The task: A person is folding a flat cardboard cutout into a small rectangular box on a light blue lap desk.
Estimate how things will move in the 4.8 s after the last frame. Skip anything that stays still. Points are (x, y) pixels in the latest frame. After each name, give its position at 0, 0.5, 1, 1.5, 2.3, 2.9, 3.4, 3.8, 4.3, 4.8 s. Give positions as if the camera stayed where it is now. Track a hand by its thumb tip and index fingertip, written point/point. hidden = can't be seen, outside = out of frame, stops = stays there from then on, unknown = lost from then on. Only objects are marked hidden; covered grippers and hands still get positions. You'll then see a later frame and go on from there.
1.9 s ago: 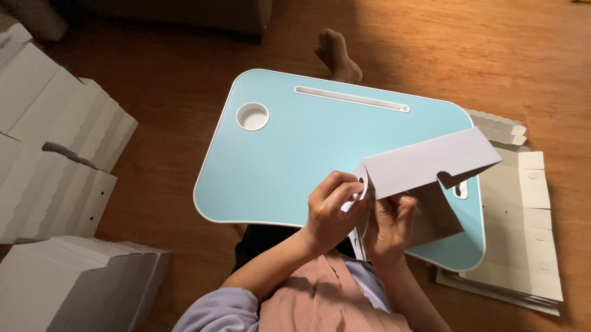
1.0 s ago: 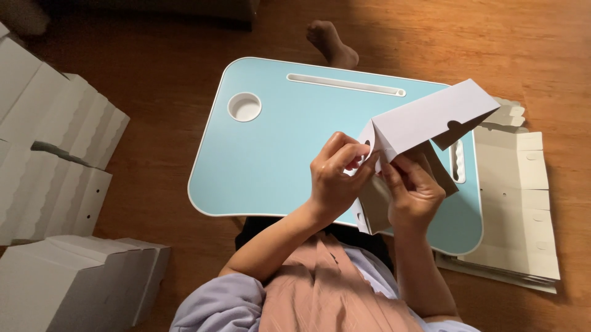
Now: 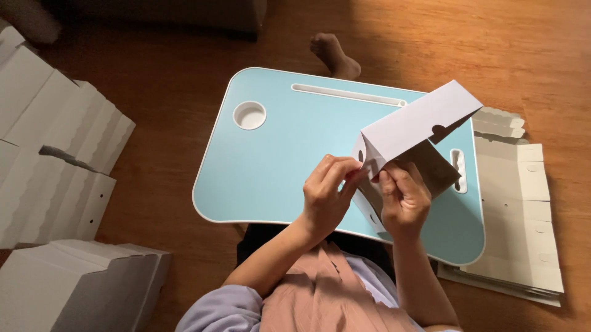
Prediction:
white cardboard box: (414, 148) (406, 150) (393, 153) (371, 125) (359, 133) (356, 134) (359, 135) (359, 135) (356, 127) (355, 109)
left hand: (366, 166)/(361, 165) (371, 178)/(367, 159) (351, 161)/(329, 106) (331, 122)/(327, 86) (313, 111)/(321, 95) (296, 114)/(308, 98) (315, 100)/(321, 83) (343, 136)/(351, 108) (344, 132)/(341, 110) (338, 137)/(346, 89)
right hand: (385, 173)/(377, 174) (371, 173)/(372, 163) (491, 164)/(492, 158) (402, 128)/(404, 120) (406, 121)/(403, 125) (397, 126)/(399, 96) (433, 120)/(443, 88) (388, 135)/(382, 108) (371, 143)/(379, 113) (388, 133)/(400, 93)

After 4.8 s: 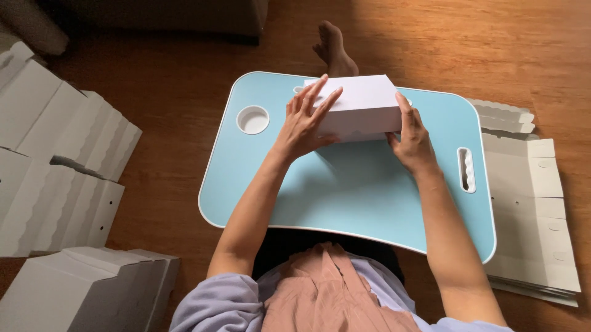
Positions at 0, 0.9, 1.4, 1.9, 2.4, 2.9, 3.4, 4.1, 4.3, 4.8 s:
left hand: (337, 137)/(342, 89) (305, 110)/(327, 81) (305, 113)/(327, 82) (306, 110)/(327, 81) (306, 109)/(326, 81) (304, 109)/(324, 81) (307, 114)/(317, 80) stops
right hand: (388, 131)/(398, 91) (396, 123)/(401, 92) (397, 121)/(403, 91) (396, 121)/(401, 92) (399, 122)/(406, 91) (397, 121)/(404, 89) (398, 123)/(401, 94) (403, 117)/(421, 89) (407, 116)/(408, 101) (394, 128)/(392, 125)

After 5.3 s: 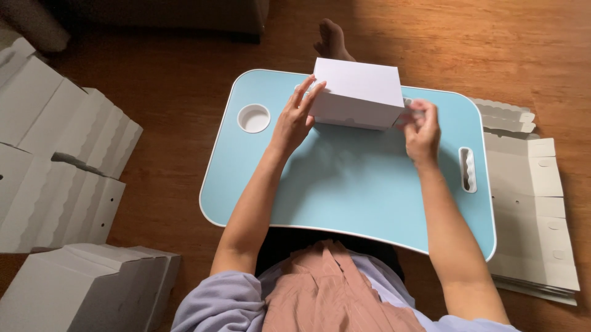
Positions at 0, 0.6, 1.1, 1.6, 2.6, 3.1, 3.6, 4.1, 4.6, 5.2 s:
white cardboard box: (356, 93) (366, 87) (382, 95) (385, 96) (389, 86) (388, 87) (387, 92) (375, 95) (370, 98) (366, 109)
left hand: (307, 111)/(324, 80) (324, 112)/(323, 100) (337, 119)/(336, 113) (346, 119)/(344, 116) (348, 115)/(363, 101) (352, 116)/(366, 107) (349, 117)/(357, 111) (312, 112)/(321, 106) (312, 101)/(320, 98) (343, 97)/(352, 85)
right hand: (411, 121)/(416, 104) (370, 121)/(372, 93) (353, 113)/(358, 91) (338, 128)/(359, 89) (366, 112)/(408, 77) (362, 114)/(405, 80) (347, 121)/(387, 86) (342, 122)/(352, 99) (394, 107)/(392, 91) (375, 101)/(379, 86)

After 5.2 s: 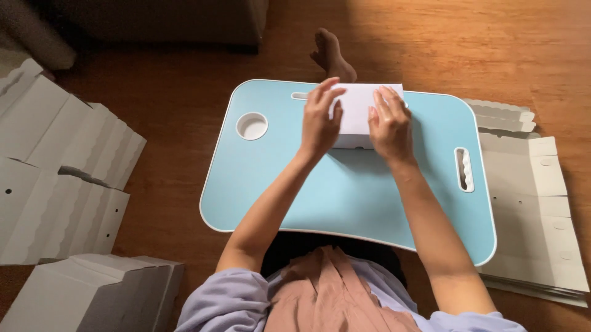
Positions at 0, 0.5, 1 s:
left hand: (339, 103)/(347, 91) (348, 105)/(352, 83) (343, 97)/(341, 73)
right hand: (371, 105)/(374, 91) (356, 108)/(361, 87) (387, 97)/(399, 75)

